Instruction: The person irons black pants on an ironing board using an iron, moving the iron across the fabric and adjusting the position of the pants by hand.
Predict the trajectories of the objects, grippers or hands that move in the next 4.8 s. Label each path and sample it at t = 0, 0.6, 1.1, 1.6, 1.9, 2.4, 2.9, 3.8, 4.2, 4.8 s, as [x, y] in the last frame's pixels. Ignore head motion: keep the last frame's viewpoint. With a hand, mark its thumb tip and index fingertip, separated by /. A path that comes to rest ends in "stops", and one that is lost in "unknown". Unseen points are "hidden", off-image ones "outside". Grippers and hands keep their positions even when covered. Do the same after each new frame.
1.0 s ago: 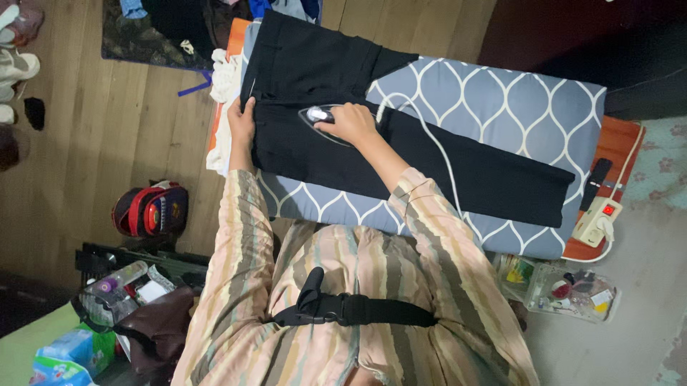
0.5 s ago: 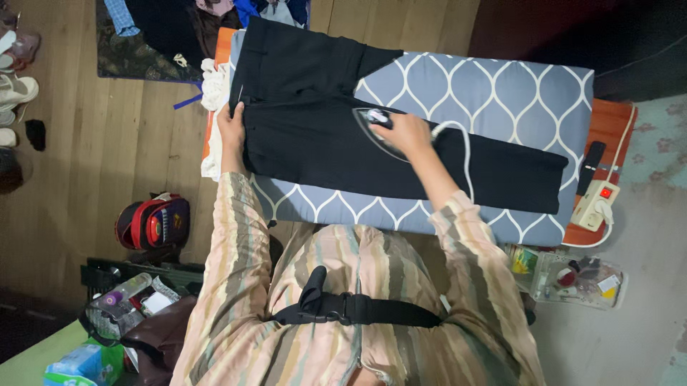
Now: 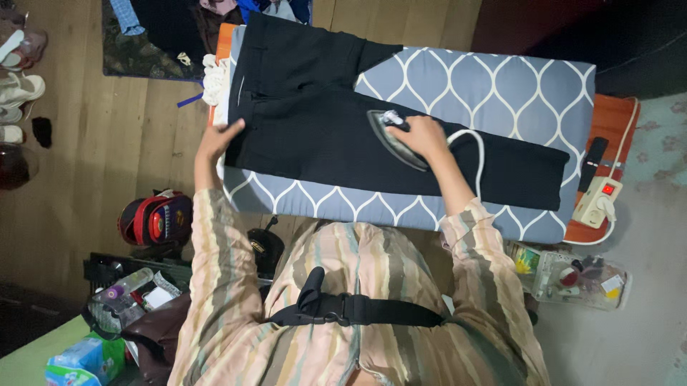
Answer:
clothes iron with white cord: [400, 138] [304, 149] [334, 161] [346, 160] [349, 151] [352, 153] [353, 153] [357, 159] [366, 160] [395, 161]
left hand: [238, 122]/[231, 126] [247, 143]/[237, 139] [240, 138]/[237, 135] [237, 135]/[235, 133] [237, 134]/[234, 133] [235, 133]/[233, 132] [234, 132]/[232, 131] [235, 133]/[232, 132] [235, 133]/[232, 132] [239, 130]/[223, 125]
right hand: [385, 130]/[406, 130] [287, 159]/[303, 150] [319, 172]/[335, 160] [331, 168]/[345, 157] [330, 157]/[352, 152] [333, 155]/[354, 151] [333, 154]/[355, 152] [339, 161]/[359, 157] [351, 161]/[370, 157] [375, 153]/[396, 151]

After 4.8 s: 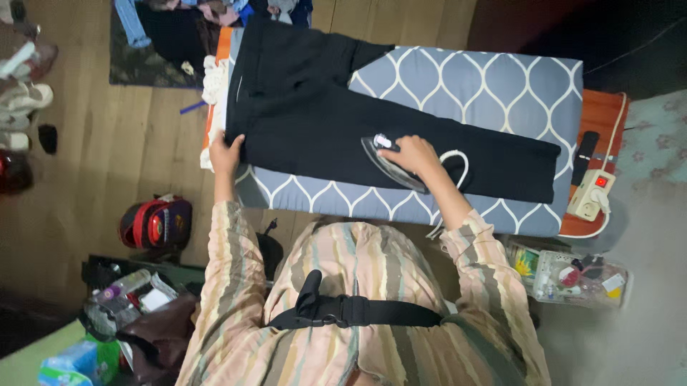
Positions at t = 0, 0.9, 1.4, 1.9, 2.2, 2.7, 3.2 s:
clothes iron with white cord: [396, 162] [334, 133] [335, 139] [331, 139] [332, 137] [331, 139] [314, 125]
black pants: [350, 128] [361, 136] [360, 136] [356, 133] [355, 129] [355, 131] [362, 133]
left hand: [243, 133]/[228, 129] [272, 113]/[254, 117] [276, 125]/[271, 111] [271, 116]/[267, 108] [260, 121]/[261, 96] [247, 111]/[257, 101] [260, 105]/[251, 108]
right hand: [377, 154]/[398, 152] [320, 142]/[337, 132] [325, 155]/[340, 141] [322, 153]/[334, 141] [321, 153]/[333, 140] [319, 154]/[332, 140] [301, 139]/[317, 125]

